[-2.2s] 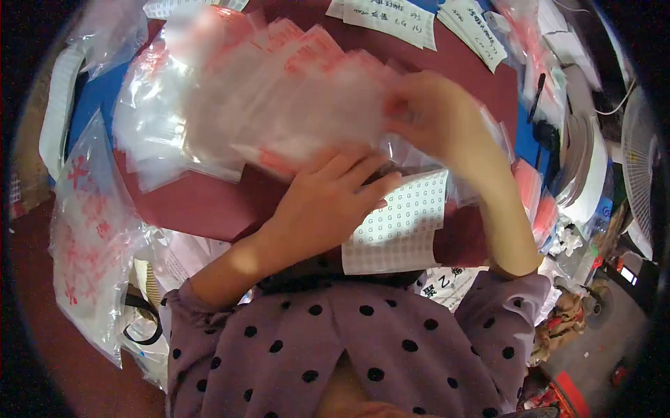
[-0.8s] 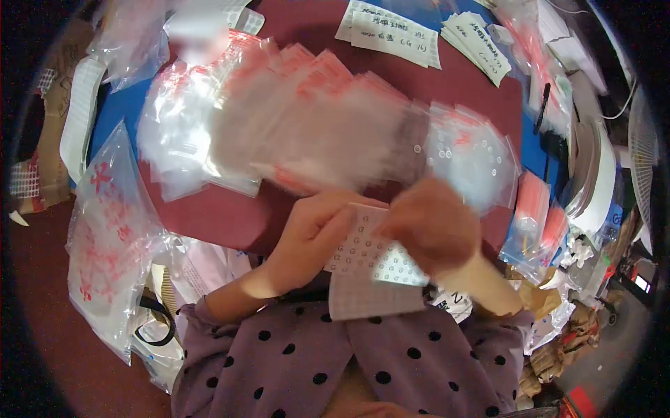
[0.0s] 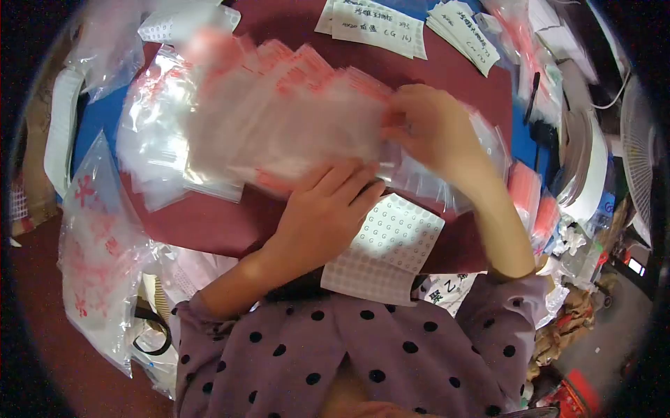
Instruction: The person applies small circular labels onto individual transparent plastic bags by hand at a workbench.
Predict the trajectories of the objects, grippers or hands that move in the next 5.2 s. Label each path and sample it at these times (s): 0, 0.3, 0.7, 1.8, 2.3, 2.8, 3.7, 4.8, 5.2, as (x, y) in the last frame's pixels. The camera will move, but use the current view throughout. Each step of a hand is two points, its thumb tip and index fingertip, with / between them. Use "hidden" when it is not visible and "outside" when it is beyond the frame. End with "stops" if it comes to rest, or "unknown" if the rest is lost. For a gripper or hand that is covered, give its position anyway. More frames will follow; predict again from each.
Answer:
white sheet of round G stickers: (385, 249) (370, 260) (389, 275) (376, 284) (369, 258) (368, 256) (369, 261) (381, 277) (371, 275)
left hand: (363, 208)/(379, 185) (345, 219)/(355, 201) (371, 221)/(362, 218) (372, 219)/(373, 216) (353, 203)/(371, 177) (357, 209)/(369, 181) (357, 217)/(376, 190) (384, 240)/(390, 228) (362, 220)/(376, 230)
right hand: (395, 135)/(403, 112) (417, 199)/(424, 164) (433, 246)/(436, 240) (424, 250)/(423, 227) (397, 144)/(400, 120) (388, 133)/(392, 100) (393, 146)/(403, 130) (406, 238)/(402, 222) (394, 251)/(386, 237)

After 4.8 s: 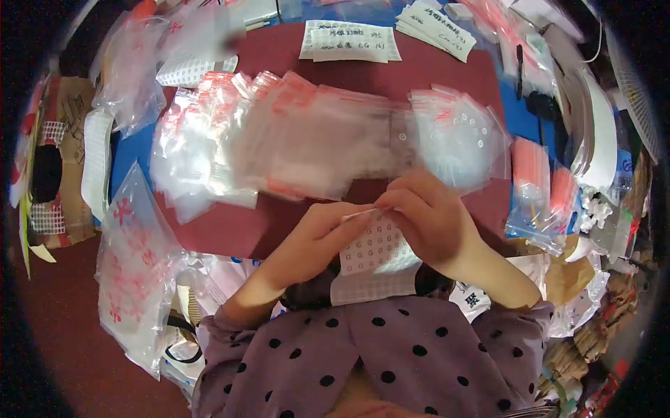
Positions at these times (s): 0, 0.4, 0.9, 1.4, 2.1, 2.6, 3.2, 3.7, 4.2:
white sheet of round G stickers: (375, 258) (366, 257) (395, 236) (393, 235) (392, 238) (390, 240) (374, 261) (365, 266) (362, 251)
small clear zip bag with red strip: hidden hidden (372, 139) (396, 137) hidden hidden hidden hidden hidden
left hand: (369, 219)/(380, 212) (350, 205)/(369, 217) (360, 208)/(372, 177) (362, 208)/(368, 179) (365, 210)/(372, 182) (364, 210)/(368, 186) (360, 234)/(369, 224) (351, 221)/(361, 237) (336, 211)/(344, 214)
right hand: (396, 219)/(387, 203) (387, 233)/(375, 219) (390, 120)/(380, 96) (420, 124)/(421, 96) (373, 135)/(362, 110) (384, 130)/(381, 106) (382, 218)/(366, 201) (377, 232)/(360, 225) (369, 214)/(354, 196)

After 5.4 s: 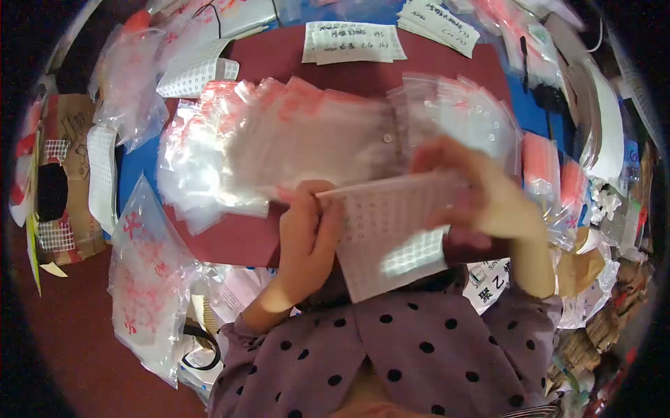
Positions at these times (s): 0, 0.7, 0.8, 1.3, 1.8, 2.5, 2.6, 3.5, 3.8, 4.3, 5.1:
white sheet of round G stickers: (389, 235) (435, 272) (441, 269) (420, 272) (405, 274) (387, 267) (387, 268) (369, 254) (371, 246) (373, 244) (363, 245)
left hand: (339, 206)/(337, 196) (411, 233)/(406, 222) (429, 233)/(430, 213) (414, 228)/(413, 212) (397, 229)/(395, 215) (386, 222)/(394, 209) (385, 223)/(393, 211) (354, 211)/(355, 187) (364, 211)/(369, 183) (366, 212)/(369, 191) (358, 219)/(359, 205)
right hand: (425, 217)/(419, 167) (467, 233)/(466, 222) (468, 235)/(469, 222) (465, 234)/(470, 224) (447, 235)/(448, 224) (439, 219)/(435, 208) (439, 221)/(433, 210) (394, 133)/(389, 120) (370, 129)/(352, 103) (377, 152)/(380, 124) (392, 201)/(385, 185)

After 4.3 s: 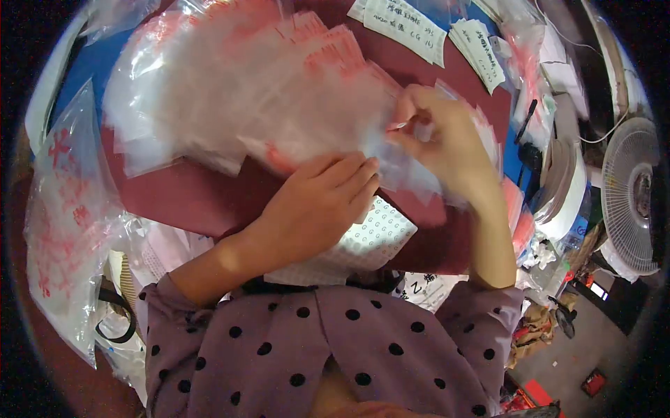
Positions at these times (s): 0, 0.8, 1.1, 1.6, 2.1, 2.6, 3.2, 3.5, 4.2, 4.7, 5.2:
white sheet of round G stickers: (358, 240) (365, 246) (373, 257) (370, 245) (365, 242) (364, 243) (364, 245) (373, 255) (366, 279) (386, 254) (386, 263)
left hand: (358, 204)/(370, 183) (367, 215)/(372, 199) (381, 218)/(370, 233) (362, 203)/(363, 190) (357, 205)/(381, 172) (356, 204)/(368, 174) (354, 204)/(370, 179) (358, 230)/(373, 212) (363, 236)/(369, 251) (375, 208)/(397, 186) (370, 218)/(381, 204)
right hand: (390, 145)/(408, 120) (409, 208)/(411, 190) (408, 227)/(402, 209) (411, 202)/(412, 189) (410, 116)/(411, 92) (385, 132)/(397, 113) (377, 132)/(393, 112) (403, 158)/(422, 144) (394, 255)/(393, 253) (413, 140)/(426, 121) (401, 133)/(414, 117)

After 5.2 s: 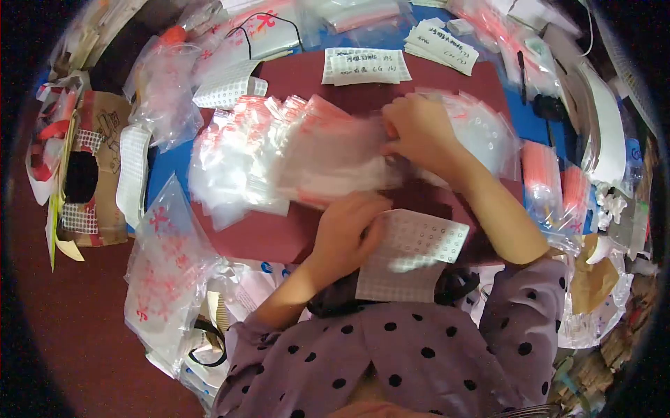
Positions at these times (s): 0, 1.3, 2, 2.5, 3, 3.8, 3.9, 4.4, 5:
white sheet of round G stickers: (406, 254) (442, 258) (403, 261) (361, 261) (385, 248) (383, 242) (385, 246) (372, 242) (362, 244)
left hand: (379, 219)/(384, 205) (437, 214)/(439, 204) (400, 215)/(401, 208) (351, 227)/(363, 218) (386, 218)/(383, 191) (383, 215)/(379, 192) (385, 218)/(384, 194) (368, 209)/(372, 209) (349, 204)/(353, 197)
right hand: (391, 148)/(394, 131) (480, 220)/(479, 210) (445, 223)/(442, 211) (428, 259)/(409, 244) (390, 142)/(381, 123) (390, 136)/(387, 113) (381, 154)/(381, 132) (389, 206)/(375, 193) (394, 220)/(376, 206)

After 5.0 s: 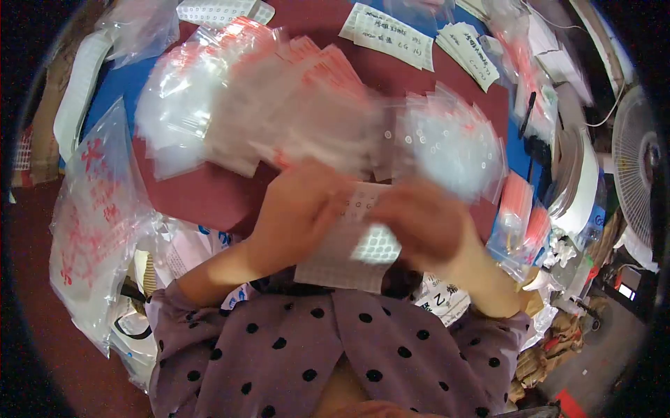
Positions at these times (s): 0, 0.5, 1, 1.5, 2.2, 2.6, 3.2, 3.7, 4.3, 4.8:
white sheet of round G stickers: (352, 238) (360, 235) (364, 233) (364, 238) (367, 248) (369, 279) (367, 240) (363, 231) (375, 239) (405, 267)
left hand: (346, 187)/(349, 178) (352, 201)/(356, 173) (353, 201)/(362, 176) (355, 203)/(366, 179) (359, 229)/(365, 217) (357, 237)/(370, 258) (345, 199)/(357, 173) (344, 202)/(357, 177) (350, 200)/(352, 190) (391, 235)/(395, 221)
right hand: (394, 219)/(383, 200) (391, 122)/(389, 93) (396, 134)/(405, 108) (381, 138)/(380, 117) (385, 189)/(388, 168) (382, 254)/(370, 240) (380, 137)/(386, 111) (380, 138)/(393, 127) (410, 226)/(419, 211) (432, 240)/(435, 234)

